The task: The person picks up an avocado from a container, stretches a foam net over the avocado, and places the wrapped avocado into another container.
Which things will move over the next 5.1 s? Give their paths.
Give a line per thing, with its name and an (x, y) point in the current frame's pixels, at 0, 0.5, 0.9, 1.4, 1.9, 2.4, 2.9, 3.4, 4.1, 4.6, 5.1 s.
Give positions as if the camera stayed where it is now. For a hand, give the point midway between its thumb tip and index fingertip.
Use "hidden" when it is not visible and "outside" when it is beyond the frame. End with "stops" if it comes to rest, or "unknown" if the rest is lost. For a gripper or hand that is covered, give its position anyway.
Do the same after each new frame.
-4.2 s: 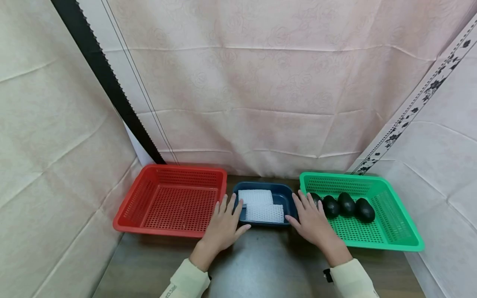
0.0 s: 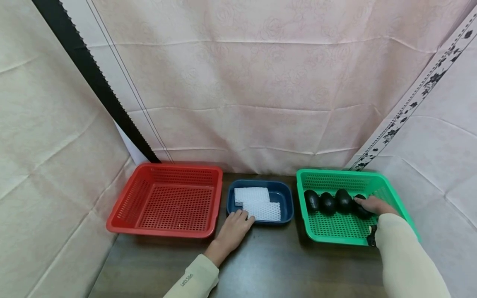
dark avocado: hidden hidden hidden (363, 194) (355, 188) (343, 182) (328, 182) (315, 187) (296, 203) (282, 222) (278, 237)

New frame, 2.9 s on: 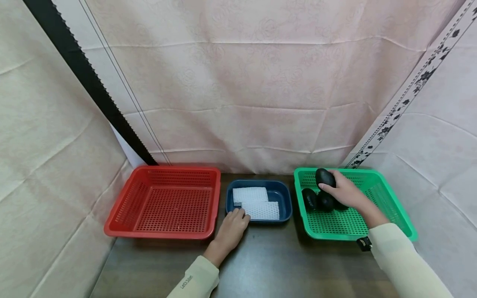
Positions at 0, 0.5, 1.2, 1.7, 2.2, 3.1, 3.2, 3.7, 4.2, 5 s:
dark avocado: (325, 180) (312, 185) (295, 201) (281, 220) (278, 235) (277, 242) stops
right hand: (321, 177) (308, 181) (289, 198) (275, 218) (272, 233) (274, 241) stops

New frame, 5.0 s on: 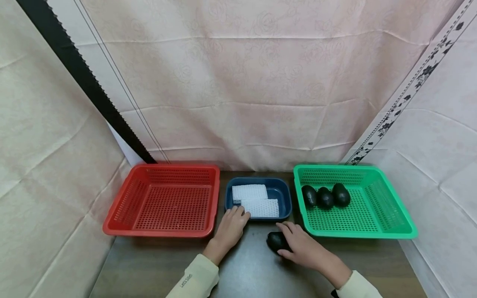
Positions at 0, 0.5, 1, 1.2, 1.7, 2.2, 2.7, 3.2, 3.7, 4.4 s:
white foam net: (261, 208) (261, 208) (261, 208) (261, 208) (261, 208) (263, 208) (262, 208) (263, 207) (264, 198) (266, 196)
left hand: (246, 217) (246, 217) (250, 208) (251, 205) (253, 204) (251, 204) (252, 204) (253, 205) (252, 200) (254, 199)
right hand: (275, 236) (274, 225) (269, 212) (269, 208) (269, 203) (269, 203) (270, 203) (271, 202) (277, 196) (275, 199)

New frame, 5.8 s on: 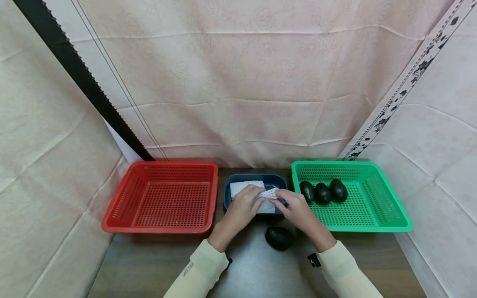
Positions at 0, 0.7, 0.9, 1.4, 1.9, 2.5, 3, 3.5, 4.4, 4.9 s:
white foam net: (268, 195) (260, 200) (260, 199) (259, 204) (264, 202) (258, 201) stops
left hand: (264, 195) (255, 187) (252, 186) (255, 190) (262, 194) (249, 187) (252, 193) (260, 198) (256, 202) (255, 202)
right hand: (269, 200) (271, 204) (272, 205) (269, 205) (268, 199) (271, 204) (270, 203) (268, 201) (274, 204) (272, 222)

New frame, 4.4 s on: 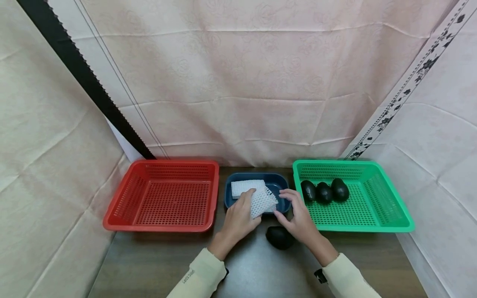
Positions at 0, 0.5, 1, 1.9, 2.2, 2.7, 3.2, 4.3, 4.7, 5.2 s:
dark avocado: (279, 238) (279, 238) (278, 236) (278, 235) (280, 227) (286, 212) (292, 199) (282, 202) (279, 203) (277, 204)
right hand: (275, 204) (273, 221) (272, 232) (275, 233) (275, 225) (282, 210) (288, 198) (277, 202) stops

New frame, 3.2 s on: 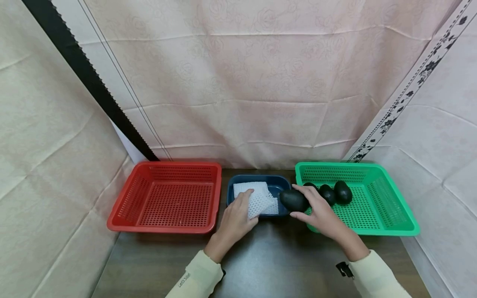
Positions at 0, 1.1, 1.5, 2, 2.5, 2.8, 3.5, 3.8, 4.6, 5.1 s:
dark avocado: (294, 200) (284, 203) (281, 205) (279, 205) (274, 207) (273, 208) (264, 205) (265, 206) (262, 209) (264, 209)
white foam net: (259, 201) (267, 207) (268, 208) (267, 208) (265, 208) (266, 209) (267, 205) (267, 206) (270, 208) (270, 209)
left hand: (255, 202) (264, 207) (264, 208) (263, 208) (264, 207) (266, 208) (259, 204) (261, 205) (264, 206) (266, 207)
right hand: (290, 199) (279, 203) (277, 204) (278, 205) (273, 207) (271, 208) (280, 201) (278, 202) (272, 206) (268, 208)

